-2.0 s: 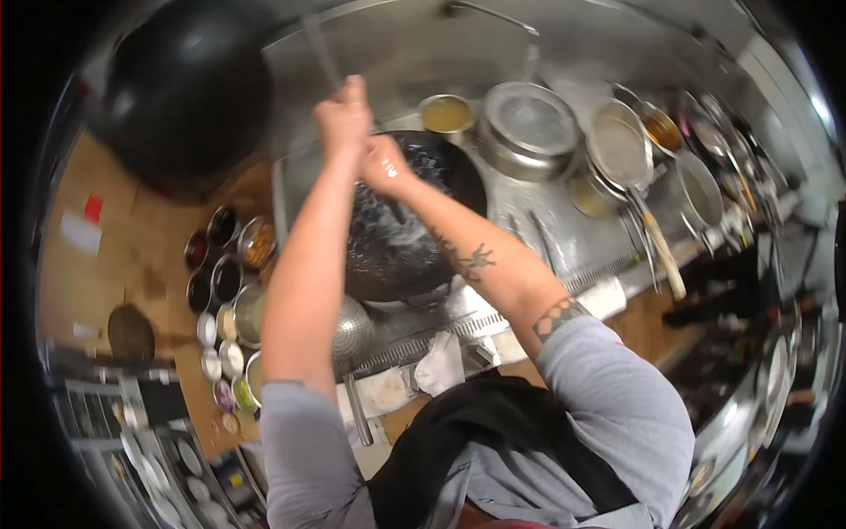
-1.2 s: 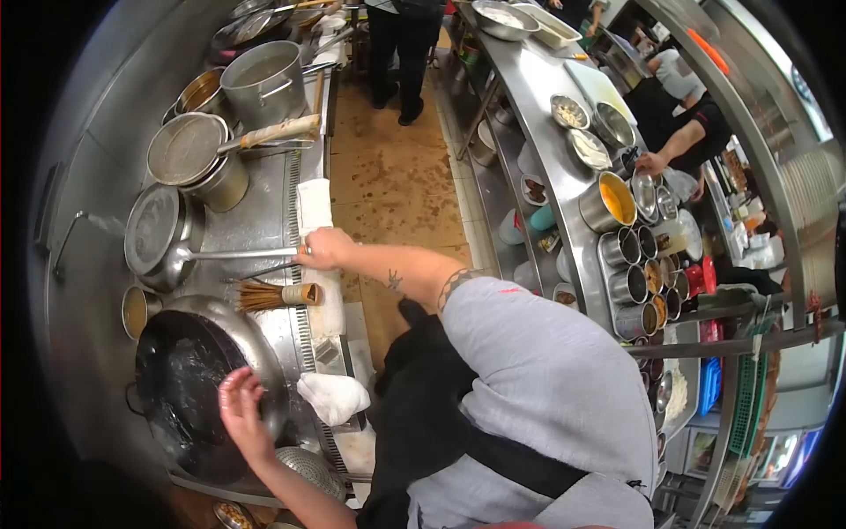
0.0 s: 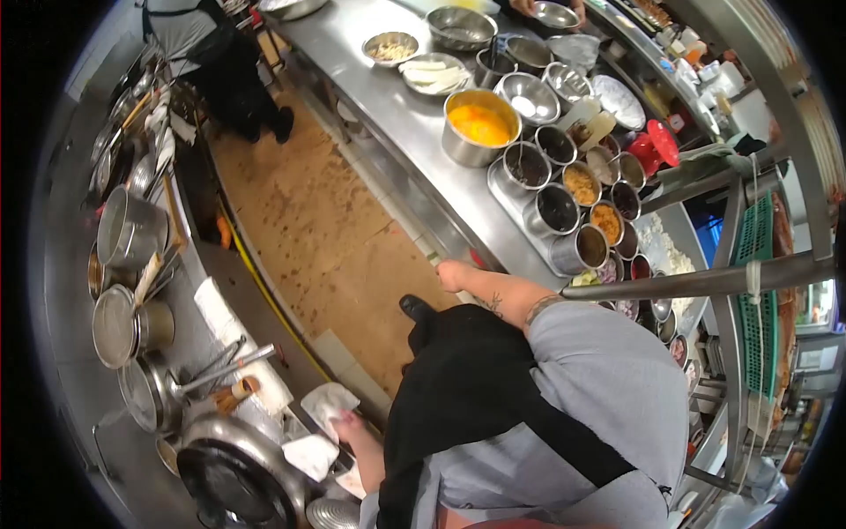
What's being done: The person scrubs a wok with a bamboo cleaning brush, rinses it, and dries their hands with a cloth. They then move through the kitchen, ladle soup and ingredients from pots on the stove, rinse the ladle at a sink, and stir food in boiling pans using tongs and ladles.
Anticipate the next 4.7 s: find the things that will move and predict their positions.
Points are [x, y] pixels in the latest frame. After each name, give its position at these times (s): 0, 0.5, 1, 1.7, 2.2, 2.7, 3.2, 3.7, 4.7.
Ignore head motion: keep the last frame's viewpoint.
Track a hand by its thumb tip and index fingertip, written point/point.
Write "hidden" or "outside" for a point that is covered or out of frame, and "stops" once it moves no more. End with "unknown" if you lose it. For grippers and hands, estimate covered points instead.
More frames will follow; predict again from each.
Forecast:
white drying cloth: [328, 406] [347, 414] [356, 438] [341, 414] [336, 422] [339, 423] [346, 418] [334, 415] [323, 427]
left hand: [328, 416]/[332, 414] [354, 421]/[362, 414] [344, 442]/[337, 432] [323, 416]/[320, 401] [339, 417]/[338, 403] [343, 424]/[341, 410] [342, 440]/[334, 420] [348, 402]/[344, 388] [324, 420]/[325, 407]
right hand: [445, 285]/[443, 279] [378, 397]/[373, 390] [365, 471]/[369, 466] [321, 441]/[311, 415] [339, 415]/[344, 414] [351, 440]/[355, 431] [353, 446]/[325, 425] [332, 399]/[335, 416] [335, 425]/[327, 420]

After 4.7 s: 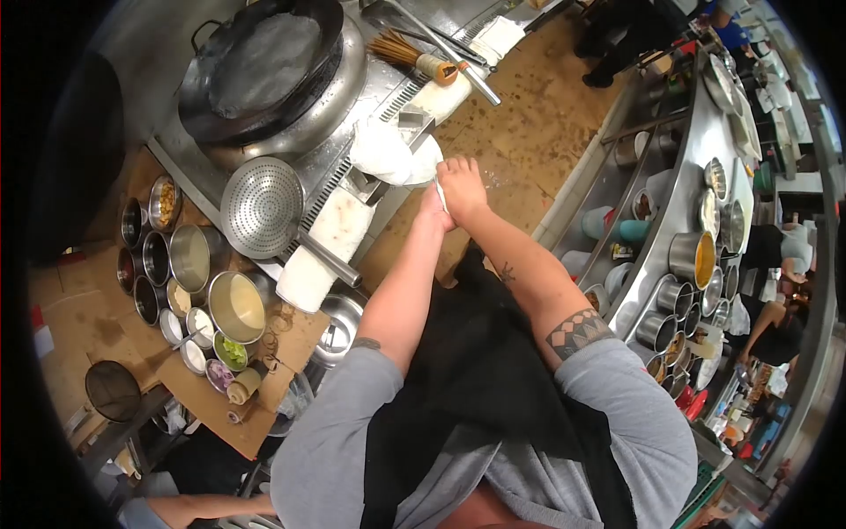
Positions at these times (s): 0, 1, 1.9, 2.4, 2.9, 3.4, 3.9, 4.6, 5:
long steel wok ladle: [443, 46] [443, 46] [443, 46] [443, 46] [433, 41] [437, 42] [421, 70] stops
white drying cloth: [427, 165] [428, 175] [435, 197] [424, 175] [449, 203] [464, 172] [456, 137] [451, 132] [447, 134]
left hand: [443, 166]/[462, 165] [460, 165]/[474, 168] [441, 186]/[464, 182] [432, 176]/[451, 176] [433, 188]/[459, 189] [455, 158]/[473, 154] [455, 126]/[462, 124] [457, 121]/[461, 119] [450, 122]/[460, 124]
right hand: [445, 179]/[445, 169] [460, 154]/[443, 164] [461, 173]/[470, 171] [426, 202]/[427, 179] [496, 101]/[504, 100] [475, 92]/[478, 101] [488, 164]/[490, 170] [488, 155]/[485, 159] [485, 146]/[483, 159]

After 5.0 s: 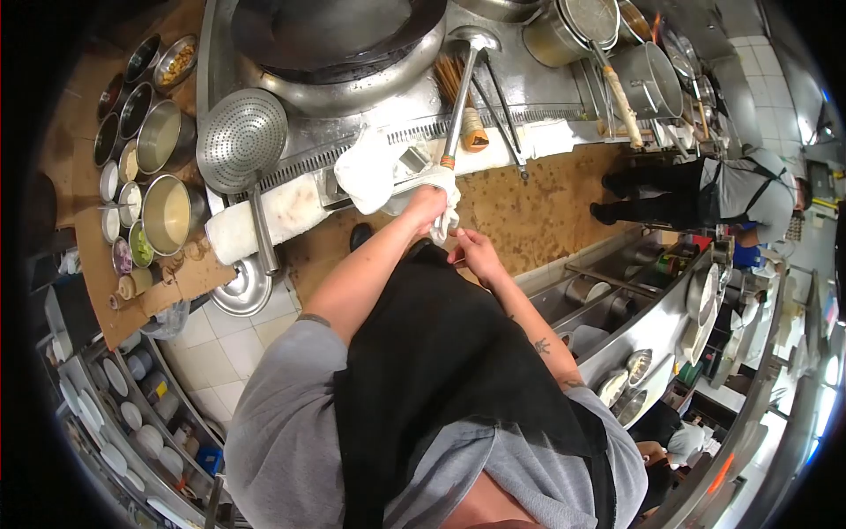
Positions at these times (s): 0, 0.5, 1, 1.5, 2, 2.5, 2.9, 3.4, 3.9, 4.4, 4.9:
long steel wok ladle: [457, 119] [455, 117] [464, 116] [546, 57] outside [509, 123] hidden hidden hidden [519, 489] [519, 489]
white drying cloth: [436, 193] [428, 188] [426, 209] [389, 199] [389, 199] [389, 199] [389, 199] hidden hidden hidden hidden
left hand: [446, 187]/[453, 195] [442, 180]/[451, 191] [432, 208]/[440, 207] [362, 242]/[355, 246] [385, 248]/[380, 250] [333, 293]/[336, 289] [291, 465]/[302, 466] [331, 525]/[347, 522] [315, 526]/[327, 523] [305, 525]/[315, 519] outside
right hand: [458, 231]/[448, 239] [463, 202]/[451, 214] [456, 174]/[452, 186] [522, 144]/[523, 147] [549, 0]/[552, 7] [522, 167]/[529, 167] [346, 301]/[361, 296] [290, 506]/[286, 498] [296, 517]/[286, 511] [301, 514]/[285, 509] outside

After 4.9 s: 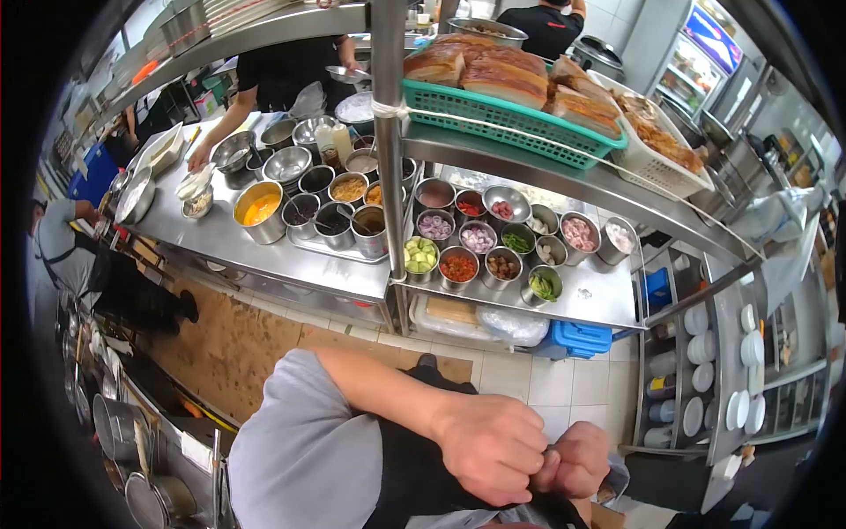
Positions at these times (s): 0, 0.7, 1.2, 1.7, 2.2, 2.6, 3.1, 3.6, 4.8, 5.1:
left hand: [532, 482]/[495, 461] [526, 456]/[501, 439] [593, 396]/[572, 386] [538, 420]/[511, 411] [609, 380]/[604, 367] [599, 374]/[593, 366] [537, 433]/[526, 425] [528, 396]/[518, 387] [542, 384]/[540, 363] [503, 339]/[491, 327]
right hand: [553, 438]/[560, 461] [516, 451]/[535, 455] [585, 379]/[591, 398] [532, 408]/[538, 422] [611, 354]/[614, 375] [588, 359]/[600, 377] [523, 423]/[528, 425] [516, 392]/[519, 394] [519, 363]/[531, 361] [479, 332]/[487, 330]

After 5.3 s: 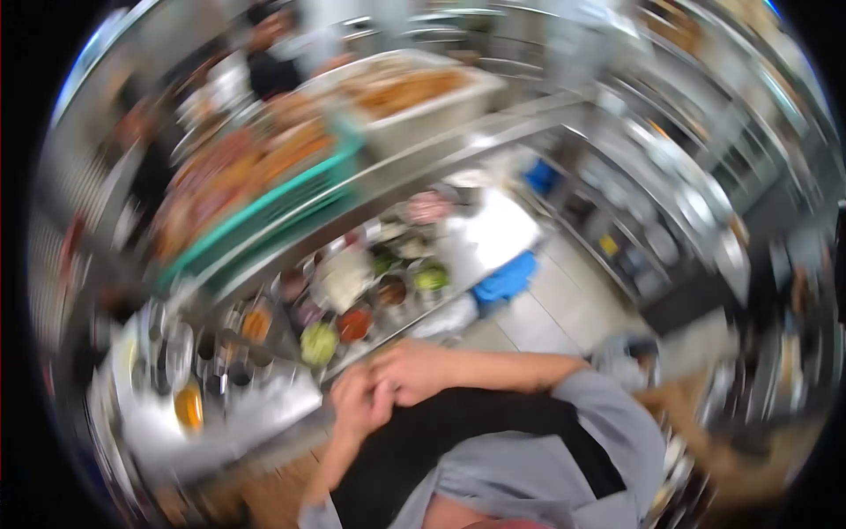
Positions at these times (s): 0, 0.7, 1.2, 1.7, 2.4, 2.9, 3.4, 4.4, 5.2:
leaf-wrapped rice dumpling: hidden hidden hidden [519, 140] [519, 140] [519, 140] [662, 162] [788, 311] [803, 337]
left hand: [388, 381]/[377, 384] [610, 275]/[606, 269] [653, 242]/[651, 241] [679, 217]/[678, 216] [661, 175]/[665, 178] [661, 168]/[661, 172] [664, 159]/[664, 159] [789, 299]/[786, 307] [784, 295]/[782, 295]
right hand: [392, 396]/[383, 390] [597, 286]/[595, 286] [647, 246]/[646, 248] [667, 229]/[665, 234] [699, 220]/[696, 221] [725, 232]/[721, 232] [746, 260]/[742, 260] [793, 314]/[797, 310] [804, 340]/[807, 339]

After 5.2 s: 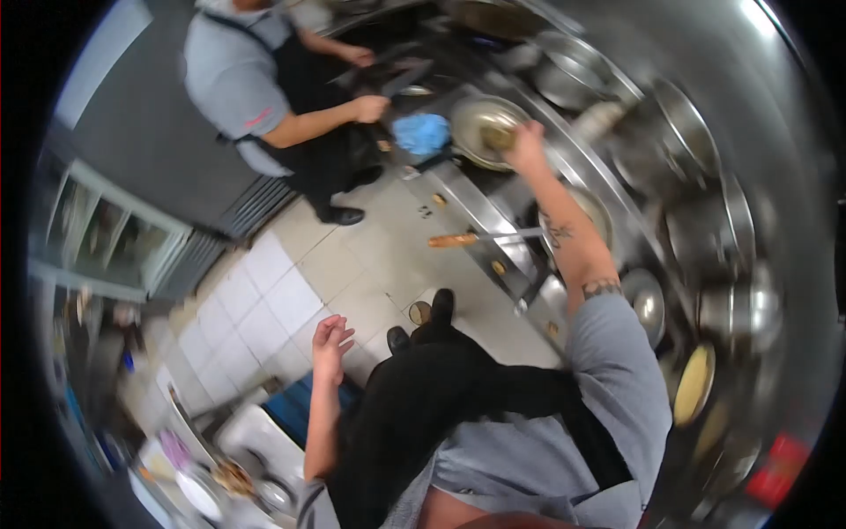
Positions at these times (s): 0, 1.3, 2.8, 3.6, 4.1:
long ladle with wooden grip: [509, 235] [524, 233] [588, 272] [575, 276] [575, 291]
left hand: [343, 324]/[342, 318] [442, 277]/[449, 245] [453, 270]/[451, 270] [489, 324]/[477, 310] [538, 330]/[536, 314]
right hand: [511, 149]/[515, 131] [453, 365]/[452, 355] [577, 345]/[593, 326] [592, 351]/[597, 332] [598, 366]/[600, 345]

